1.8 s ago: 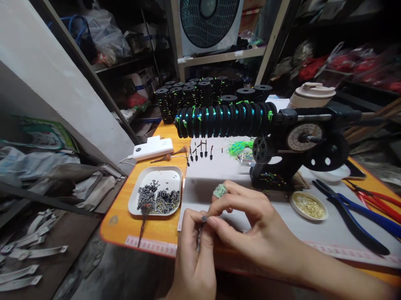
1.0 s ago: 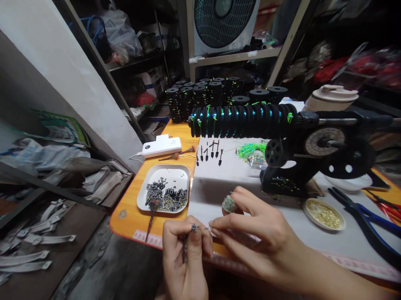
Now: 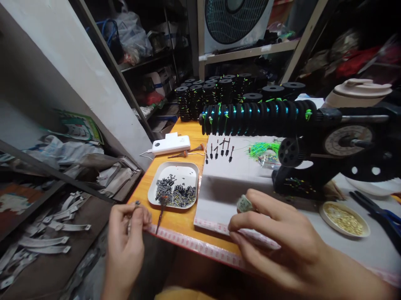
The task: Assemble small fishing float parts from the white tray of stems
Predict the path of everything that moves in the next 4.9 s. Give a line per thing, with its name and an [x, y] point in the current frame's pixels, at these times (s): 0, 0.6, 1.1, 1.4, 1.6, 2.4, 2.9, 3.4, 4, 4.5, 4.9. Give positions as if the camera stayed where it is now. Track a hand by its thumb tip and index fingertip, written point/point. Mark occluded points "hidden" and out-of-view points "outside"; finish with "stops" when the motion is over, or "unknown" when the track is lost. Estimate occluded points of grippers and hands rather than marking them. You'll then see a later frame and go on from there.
bunch of dark beads on wire loops: [136, 206] [177, 222] [202, 220] [203, 223] [198, 218] [202, 218] [200, 219] [203, 223] [210, 228] stops
bundle of brown stoppers on wires: [162, 209] [190, 216] [218, 219] [213, 221] [206, 221] [210, 222] [204, 223] [207, 224] [215, 229] stops
left hand: [147, 207]/[142, 212] [200, 219]/[192, 223] [229, 222]/[218, 228] [228, 221]/[219, 225] [217, 217]/[214, 220] [219, 220]/[216, 225] [213, 218]/[215, 225] [222, 220]/[221, 234] [229, 222]/[227, 230] [230, 223]/[228, 235] [228, 225]/[225, 233]
right hand: [244, 227]/[235, 239] [233, 228]/[223, 231] [235, 214]/[229, 219] [237, 217]/[235, 227] [238, 222]/[234, 231] [240, 219]/[238, 231] [239, 225]/[234, 235] [237, 220]/[232, 226] [236, 220]/[233, 228] [242, 222]/[241, 235] [243, 225]/[240, 236]

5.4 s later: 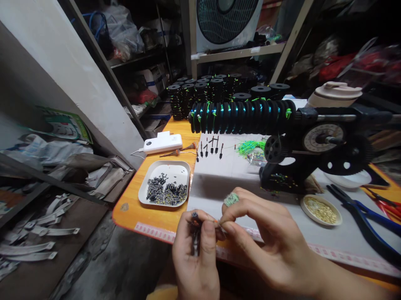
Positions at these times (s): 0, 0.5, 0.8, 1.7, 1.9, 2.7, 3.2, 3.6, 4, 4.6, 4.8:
bunch of dark beads on wire loops: [195, 223] [188, 222] [185, 226] [194, 226] [193, 226] [186, 225] [193, 224] [189, 222] [183, 225] [161, 208] [187, 209]
bundle of brown stoppers on wires: [200, 223] [193, 221] [190, 225] [198, 227] [198, 227] [192, 226] [200, 228] [173, 218] stops
left hand: [209, 217]/[212, 230] [203, 217]/[203, 232] [202, 221]/[199, 233] [211, 222]/[205, 236] [212, 222]/[206, 236] [203, 220]/[198, 239] [209, 220]/[206, 232] [204, 219]/[199, 232] [194, 219]/[191, 230] [163, 210]/[169, 214] [183, 208]/[193, 222]
right hand: [231, 224]/[230, 236] [227, 223]/[219, 229] [221, 223]/[213, 226] [217, 243]/[211, 229] [215, 247]/[208, 225] [218, 225]/[210, 224] [213, 242]/[210, 223] [220, 226]/[215, 232] [225, 219]/[224, 230] [226, 217]/[220, 220] [222, 214]/[214, 219]

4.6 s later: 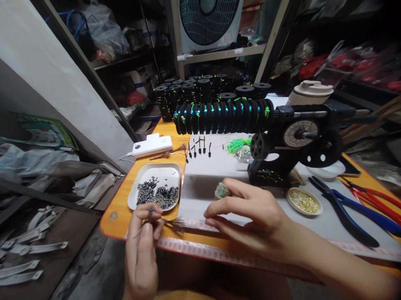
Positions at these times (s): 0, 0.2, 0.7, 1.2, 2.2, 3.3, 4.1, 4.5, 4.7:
bunch of dark beads on wire loops: [150, 213] [177, 212] [197, 210] [189, 215] [167, 219] [147, 248] [201, 216] [187, 218] [187, 219]
left hand: [152, 216]/[159, 219] [172, 212]/[183, 225] [200, 212]/[200, 219] [189, 218]/[191, 232] [171, 220]/[176, 232] [167, 228]/[168, 242] [204, 216]/[205, 224] [185, 219]/[188, 234] [187, 223]/[190, 235]
right hand: [214, 217]/[209, 221] [210, 215]/[202, 221] [211, 209]/[207, 217] [212, 202]/[214, 211] [216, 216]/[208, 224] [229, 199]/[219, 205] [210, 213]/[210, 220] [214, 203]/[211, 213] [215, 206]/[213, 218]

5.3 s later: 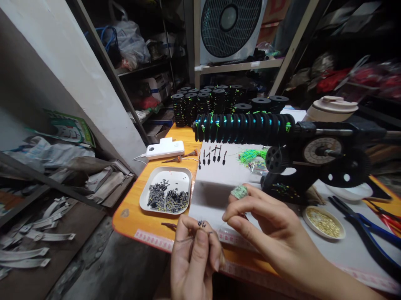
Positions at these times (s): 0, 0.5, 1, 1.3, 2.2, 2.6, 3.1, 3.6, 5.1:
bunch of dark beads on wire loops: [202, 224] [207, 224] [139, 204] hidden hidden [183, 219] [184, 224] stops
small black float stem: hidden hidden hidden hidden hidden [197, 220] [203, 229] [205, 233] [225, 220]
left hand: [203, 228]/[202, 241] [213, 228]/[208, 238] [144, 200]/[143, 208] [162, 187]/[163, 190] [162, 183]/[160, 184] [200, 217]/[198, 222] [206, 225]/[200, 225] [207, 226]/[201, 231] [203, 219]/[203, 212]
right hand: [230, 216]/[231, 227] [224, 236]/[214, 233] [238, 231]/[225, 237] [229, 223]/[224, 239] [230, 224]/[221, 236] [235, 227]/[229, 238] [234, 231]/[232, 243] [232, 236]/[233, 245] [248, 219]/[229, 217]

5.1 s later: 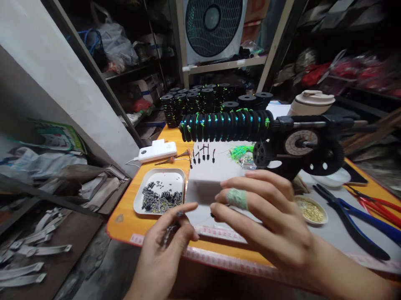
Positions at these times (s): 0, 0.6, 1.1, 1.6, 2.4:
bunch of dark beads on wire loops: [177, 222] [175, 217] [175, 226] [164, 224] [196, 217]
small black float stem: [212, 216] [215, 187] [217, 169] [225, 153] [225, 153]
left hand: [194, 217]/[194, 210] [193, 218]/[194, 224] [195, 225]/[197, 225] [180, 221]/[182, 225] [196, 221]/[199, 233]
right hand: [232, 213]/[216, 212] [219, 237]/[206, 229] [224, 170]/[211, 171] [203, 241]/[198, 239] [208, 217]/[205, 226]

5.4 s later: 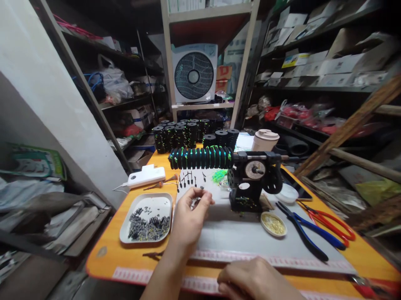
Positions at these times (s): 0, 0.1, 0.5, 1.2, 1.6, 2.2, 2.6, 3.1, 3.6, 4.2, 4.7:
bunch of dark beads on wire loops: [198, 197] [193, 207] [161, 283] [163, 246] [180, 241] [171, 237] [174, 243] [182, 239] [172, 242] [170, 248] [179, 247]
bundle of brown stoppers on wires: [154, 255] [154, 255] [154, 255] [173, 239] [187, 234] [178, 231] [180, 236] [185, 235] [178, 235] [175, 241] [184, 241]
left hand: [212, 191]/[208, 201] [206, 205]/[200, 217] [177, 275]/[174, 295] [177, 242]/[174, 248] [193, 237]/[191, 240] [182, 230]/[182, 238] [189, 235]/[187, 245] [190, 236]/[193, 243] [181, 235]/[185, 247] [179, 240]/[183, 252] [186, 241]/[189, 250]

